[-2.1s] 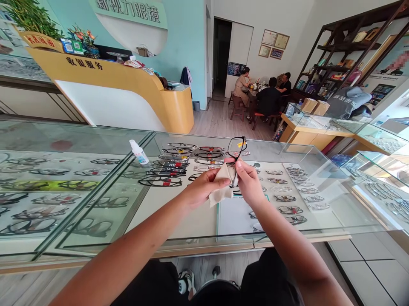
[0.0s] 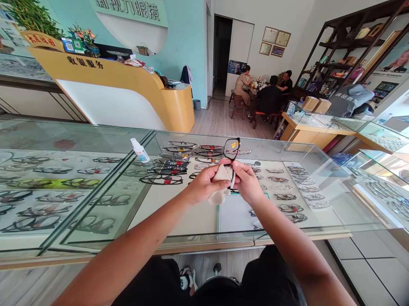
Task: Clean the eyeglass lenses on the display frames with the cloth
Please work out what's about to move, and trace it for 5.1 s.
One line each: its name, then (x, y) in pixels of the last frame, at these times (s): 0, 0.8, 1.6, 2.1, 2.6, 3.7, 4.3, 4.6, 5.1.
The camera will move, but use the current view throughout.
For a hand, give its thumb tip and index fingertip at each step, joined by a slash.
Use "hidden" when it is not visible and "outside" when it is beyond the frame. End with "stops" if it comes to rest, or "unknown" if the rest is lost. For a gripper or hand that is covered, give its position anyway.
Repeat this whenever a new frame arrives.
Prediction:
black-framed eyeglasses: (231, 162) (231, 163) (231, 162) (228, 164) (231, 160) (230, 163) (254, 153) (250, 154) (236, 163)
beige cleaning cloth: (220, 185) (220, 186) (221, 184) (218, 183) (222, 183) (219, 184) (220, 175) (216, 183) (215, 183)
left hand: (234, 183)/(235, 166) (227, 168)/(232, 173) (234, 181)/(233, 168) (226, 168)/(226, 176) (234, 180)/(234, 169) (232, 178)/(228, 175) (215, 154)/(226, 160) (224, 172)/(224, 167) (213, 163)/(227, 161)
right hand: (234, 162)/(222, 167) (231, 164)/(220, 168) (232, 163)/(219, 167) (226, 169)/(215, 169) (234, 160)/(221, 164) (229, 164)/(219, 167) (256, 154)/(246, 156) (254, 154)/(244, 159) (237, 164)/(228, 171)

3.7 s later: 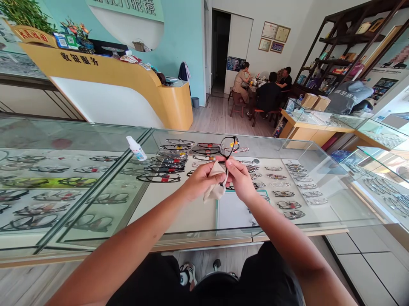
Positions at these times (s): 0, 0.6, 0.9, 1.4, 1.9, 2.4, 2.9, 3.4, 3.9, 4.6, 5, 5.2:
black-framed eyeglasses: (227, 161) (251, 150) (247, 151) (233, 161) (241, 160) (244, 159) (248, 153) (240, 160) (231, 174) (222, 63) (221, 84) (218, 84)
beige cleaning cloth: (215, 181) (216, 172) (212, 181) (212, 181) (220, 169) (219, 172) (222, 204) (227, 218) stops
left hand: (228, 175)/(226, 172) (211, 152)/(223, 157) (221, 169)/(221, 165) (210, 161)/(224, 159) (221, 165)/(210, 154) (218, 163)/(214, 162) (232, 185)/(230, 184) (236, 205)/(237, 201) (228, 184)/(215, 153) (212, 96)/(153, 22) (214, 107)/(159, 40) (214, 105)/(160, 38)
right hand: (226, 161)/(216, 164) (253, 151)/(243, 153) (251, 152)/(241, 157) (234, 161)/(225, 169) (245, 159)/(233, 164) (248, 158)/(236, 163) (253, 153)/(240, 163) (244, 160)/(241, 175) (233, 174)/(236, 188) (269, 104)/(310, 42) (245, 111)/(279, 69) (242, 111)/(270, 74)

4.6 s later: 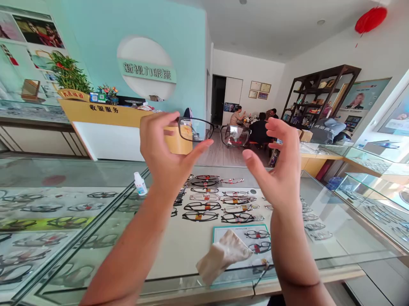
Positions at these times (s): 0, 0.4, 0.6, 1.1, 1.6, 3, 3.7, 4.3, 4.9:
black-framed eyeglasses: (216, 131) (216, 139) (215, 139) (222, 137) (223, 138) (224, 137) (227, 140) stops
left hand: (210, 146)/(179, 114) (212, 151)/(181, 121) (212, 151)/(182, 120) (215, 153)/(187, 121) (216, 152)/(189, 122) (216, 151)/(186, 125) (221, 153)/(192, 130) stops
right hand: (246, 152)/(263, 120) (234, 154)/(251, 130) (231, 154)/(246, 133) (237, 152)/(250, 129) (237, 152)/(249, 131) (238, 152)/(255, 132) (234, 153)/(253, 137) (233, 152)/(249, 138) (233, 152)/(250, 139)

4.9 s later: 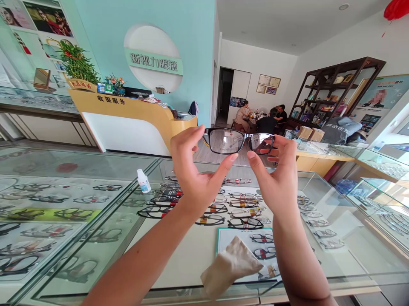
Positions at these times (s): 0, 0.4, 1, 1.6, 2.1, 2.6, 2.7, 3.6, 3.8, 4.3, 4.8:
black-framed eyeglasses: (244, 142) (247, 142) (239, 136) (234, 135) (236, 135) (242, 140) (242, 140) (238, 135) (237, 133) (237, 135) (241, 139)
left hand: (236, 156)/(207, 129) (235, 157)/(210, 130) (229, 151)/(204, 124) (225, 149)/(201, 122) (223, 148)/(201, 125) (236, 159)/(201, 128) (236, 159)/(202, 128) (229, 154)/(199, 122) (227, 152)/(199, 123) (226, 151)/(200, 124) (233, 158)/(201, 124)
right hand: (249, 154)/(269, 139) (249, 154)/(271, 139) (253, 156)/(274, 132) (255, 156)/(271, 131) (256, 155)/(272, 132) (249, 155)/(269, 135) (248, 156)/(268, 135) (250, 158)/(274, 133) (248, 159)/(276, 130) (252, 159)/(278, 127) (256, 152)/(272, 138)

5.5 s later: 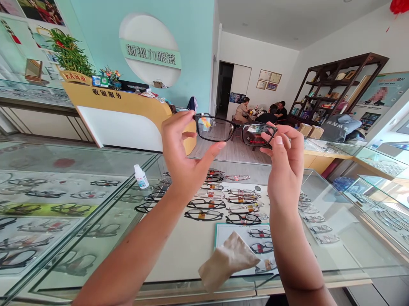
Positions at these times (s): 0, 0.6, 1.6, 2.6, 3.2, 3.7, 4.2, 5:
black-framed eyeglasses: (237, 131) (234, 132) (232, 142) (237, 147) (233, 147) (241, 172) (242, 180) (240, 185)
left hand: (229, 154)/(193, 116) (229, 153)/(198, 116) (231, 153)/(206, 118) (228, 150)/(225, 147) (233, 149)/(229, 153) (239, 171)/(235, 173) (241, 180)/(238, 180) (237, 177)/(235, 176)
right hand: (277, 140)/(274, 129) (272, 140)/(271, 133) (253, 151)/(249, 143) (239, 152)/(236, 153) (235, 159)/(232, 158) (267, 182)/(270, 186) stops

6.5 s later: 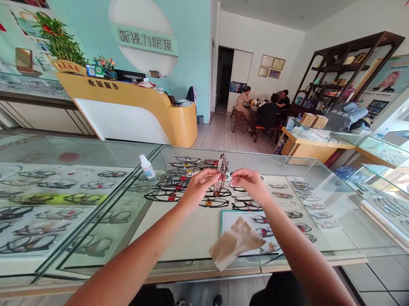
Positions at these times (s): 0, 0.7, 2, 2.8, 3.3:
pink clear-framed eyeglasses: (221, 173) (225, 177) (227, 180) (214, 169) (218, 171)
left hand: (221, 175)/(219, 176) (227, 181)/(224, 182) (228, 181)/(224, 182) (217, 170)/(213, 173) (220, 174)/(217, 175)
right hand: (234, 179)/(233, 179) (227, 189)/(229, 192) (234, 188)/(227, 179) (238, 182)/(234, 178) (234, 186)/(232, 179)

